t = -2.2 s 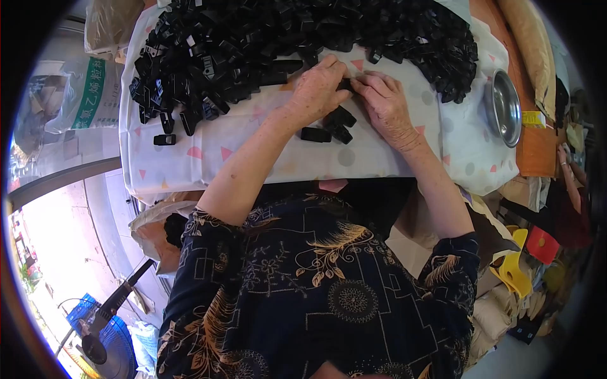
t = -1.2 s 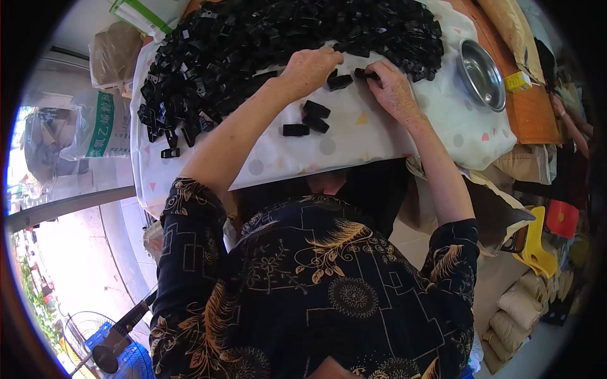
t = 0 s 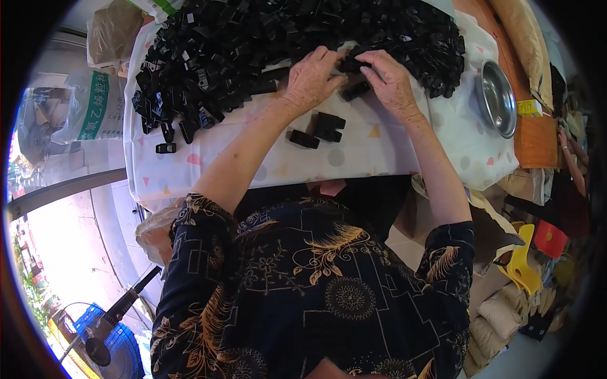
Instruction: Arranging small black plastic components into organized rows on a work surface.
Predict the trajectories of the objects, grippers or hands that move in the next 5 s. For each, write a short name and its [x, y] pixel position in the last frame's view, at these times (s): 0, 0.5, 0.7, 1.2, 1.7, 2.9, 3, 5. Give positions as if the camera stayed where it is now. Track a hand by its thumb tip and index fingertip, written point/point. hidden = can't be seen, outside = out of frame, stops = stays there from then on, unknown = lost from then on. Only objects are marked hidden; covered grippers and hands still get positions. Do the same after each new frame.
black plastic frame piece: [343, 65] [343, 69] [342, 67] [345, 77] [350, 82] hidden hidden hidden
black plastic component: [357, 63] [352, 68] [350, 67] [350, 77] [356, 82] [351, 83] [349, 86] hidden
left hand: [342, 77]/[341, 59] [343, 79]/[341, 64] [342, 77]/[340, 62] [338, 67]/[344, 57] [344, 89]/[349, 72] [342, 88]/[339, 71] [340, 90]/[336, 73] [216, 159]/[210, 147]
right hand: [365, 70]/[360, 58] [366, 76]/[357, 63] [368, 76]/[356, 62] [368, 84]/[353, 69] [370, 79]/[359, 71] [353, 60]/[345, 50] [352, 66]/[345, 56] [385, 76]/[389, 64]

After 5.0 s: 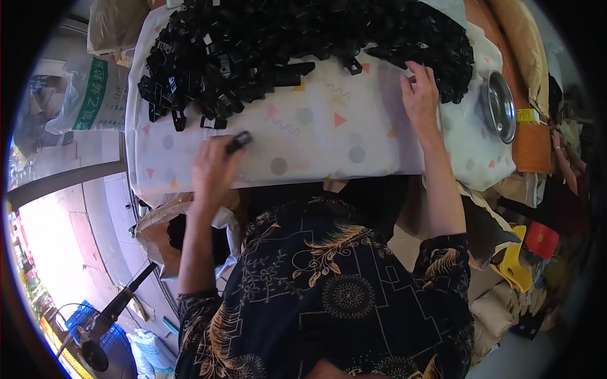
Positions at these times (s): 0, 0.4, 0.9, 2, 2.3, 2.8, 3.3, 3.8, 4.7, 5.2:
black plastic frame piece: [238, 142] [332, 117] [331, 119] [325, 116] hidden hidden hidden hidden hidden hidden
black plastic component: hidden hidden [380, 111] [334, 116] [347, 122] stops
black plastic frame piece: [351, 64] [351, 64] [351, 64] [351, 64] [351, 64] [354, 91] [360, 85] [350, 95] [341, 94] hidden
black plastic component: hidden hidden hidden [372, 50] [373, 51] [384, 90] [388, 88] [362, 94] [354, 94] [353, 108]
left hand: [227, 152]/[221, 139] [322, 129]/[323, 112] [325, 130]/[323, 109] [329, 127]/[327, 109] [332, 95]/[336, 79] [346, 101]/[349, 92] [361, 97]/[353, 76] [348, 107]/[347, 88] [346, 105]/[340, 90] [331, 76]/[335, 58]
right hand: [399, 78]/[404, 67] [396, 65]/[400, 53] [385, 107]/[387, 93] [349, 130]/[340, 111] [374, 81]/[371, 62] [386, 95]/[384, 80] [391, 94]/[389, 82] [367, 102]/[364, 90] [363, 111]/[357, 96] [448, 104]/[447, 92]

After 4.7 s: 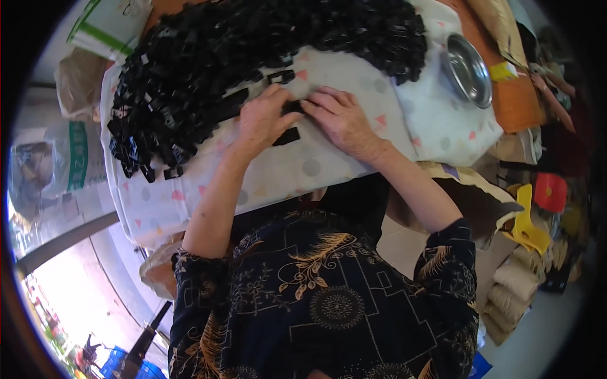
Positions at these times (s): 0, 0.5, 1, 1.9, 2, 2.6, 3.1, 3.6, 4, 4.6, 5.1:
black plastic component: [295, 107] [292, 124] stops
black plastic frame piece: [281, 77] [281, 77] [308, 94] [311, 97] [308, 98] [300, 98] [295, 96] hidden hidden hidden hidden
black plastic component: hidden [406, 80] [373, 95] [375, 96] [372, 96] [302, 97] [300, 97] [312, 104] stops
black plastic frame piece: hidden hidden hidden hidden hidden hidden hidden [285, 54] [305, 56] [314, 75] [332, 81]
black plastic component: hidden hidden hidden hidden hidden hidden hidden [417, 74] [404, 72] [368, 87] [360, 84]
left hand: [299, 117]/[290, 103] [278, 91]/[277, 71] [304, 102]/[305, 86] [303, 108]/[299, 90] [301, 108]/[298, 90] [304, 109]/[301, 93] [300, 107]/[298, 89] [270, 61]/[288, 52] [308, 63]/[310, 50] [315, 78]/[316, 63] [316, 84]/[324, 70]
right hand: [319, 118]/[307, 105] [413, 85]/[409, 71] [376, 95]/[376, 89] [378, 99]/[374, 84] [378, 101]/[372, 85] [325, 105]/[313, 91] [320, 110]/[308, 90] [408, 74]/[415, 62] [394, 79]/[398, 66] [365, 95]/[369, 83] [361, 92]/[358, 77]

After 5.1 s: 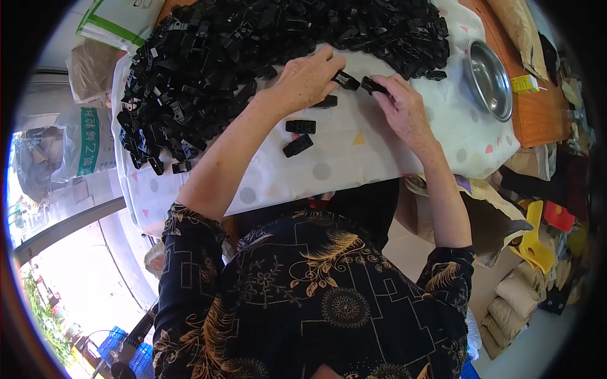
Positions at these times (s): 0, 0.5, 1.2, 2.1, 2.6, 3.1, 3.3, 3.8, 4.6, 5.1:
black plastic component: [375, 87] [342, 83] [345, 92] [345, 92] [345, 92] [345, 92] [345, 92] [345, 92] hidden hidden
black plastic frame piece: hidden hidden hidden [340, 58] [342, 86] [342, 76] [336, 75] [335, 74] hidden hidden
black plastic component: hidden hidden hidden [370, 74] [376, 84] [368, 68] [347, 75] [341, 76] hidden hidden
left hand: [330, 83]/[339, 69] [333, 90]/[332, 75] [322, 67]/[322, 50] [326, 61]/[335, 49] [331, 90]/[336, 83] [337, 85]/[335, 65] [335, 86]/[333, 67] [328, 86]/[326, 65] [310, 120]/[298, 109] [186, 258]/[177, 255]
right hand: [375, 94]/[373, 78] [356, 93]/[350, 79] [365, 82]/[358, 64] [383, 76]/[370, 62] [377, 91]/[372, 78] [371, 76]/[367, 61] [355, 77]/[348, 65] [354, 84]/[343, 70] [323, 121]/[319, 106] [194, 257]/[185, 241]

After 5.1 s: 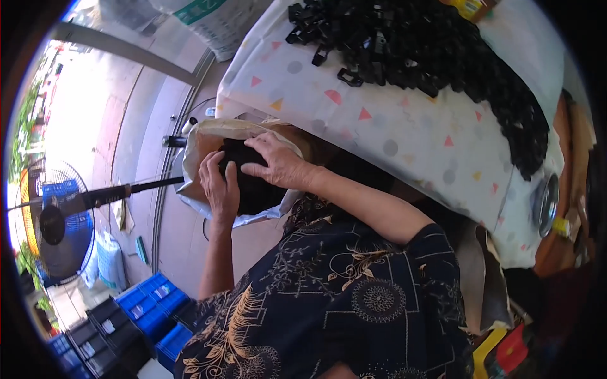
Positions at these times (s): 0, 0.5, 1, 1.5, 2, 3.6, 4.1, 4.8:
black plastic frame piece: hidden hidden hidden hidden hidden [450, 144] [450, 143] [444, 159]
left hand: [235, 161]/[227, 151] [347, 86]/[337, 47] [341, 76]/[337, 44] [340, 75]/[338, 46] [330, 78]/[330, 53] [443, 151]/[462, 131] [435, 147]/[446, 138] [432, 161]/[442, 151]
right hand: [250, 167]/[252, 144] [441, 146]/[441, 141] [451, 140]/[453, 137] [450, 142]/[451, 137] [526, 160]/[536, 162] [513, 152]/[521, 145] [486, 183]/[494, 174] [483, 187]/[490, 180]

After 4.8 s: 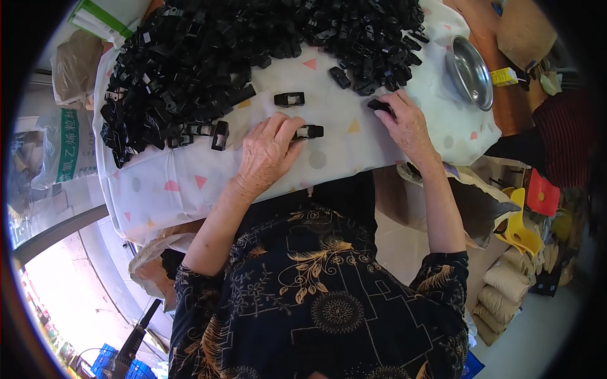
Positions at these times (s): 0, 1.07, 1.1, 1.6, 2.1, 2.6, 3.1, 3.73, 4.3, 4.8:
black plastic frame piece: [308, 132] [296, 130] [295, 130] hidden hidden hidden hidden hidden hidden hidden
black plastic component: [380, 106] [302, 128] [301, 128] [307, 132] stops
black plastic frame piece: [289, 99] [289, 99] [289, 99] [289, 99] [293, 99] [298, 103] [302, 100] [305, 110] hidden hidden
black plastic component: [340, 77] [340, 77] [340, 77] [340, 77] [331, 85] [344, 97] [303, 100] [299, 118] [305, 130] [305, 130]
black plastic frame piece: [220, 135] [220, 135] [220, 135] [220, 135] [220, 135] [220, 135] [220, 135] [220, 135] [240, 123] [319, 102]
left hand: [300, 144]/[298, 129] [296, 141]/[294, 123] [296, 142]/[295, 123] [293, 127]/[288, 111] [291, 108]/[289, 88] [296, 103]/[301, 86] [301, 110]/[299, 91] [305, 118]/[302, 98] [243, 130]/[236, 121] [311, 108]/[311, 102]
right hand: [380, 114]/[382, 100] [322, 135]/[313, 122] [322, 135]/[312, 123] [328, 122]/[320, 105] [329, 88]/[326, 73] [347, 102]/[346, 92] [322, 103]/[314, 90] [330, 114]/[314, 99] [364, 85]/[369, 70] [371, 94]/[373, 81]

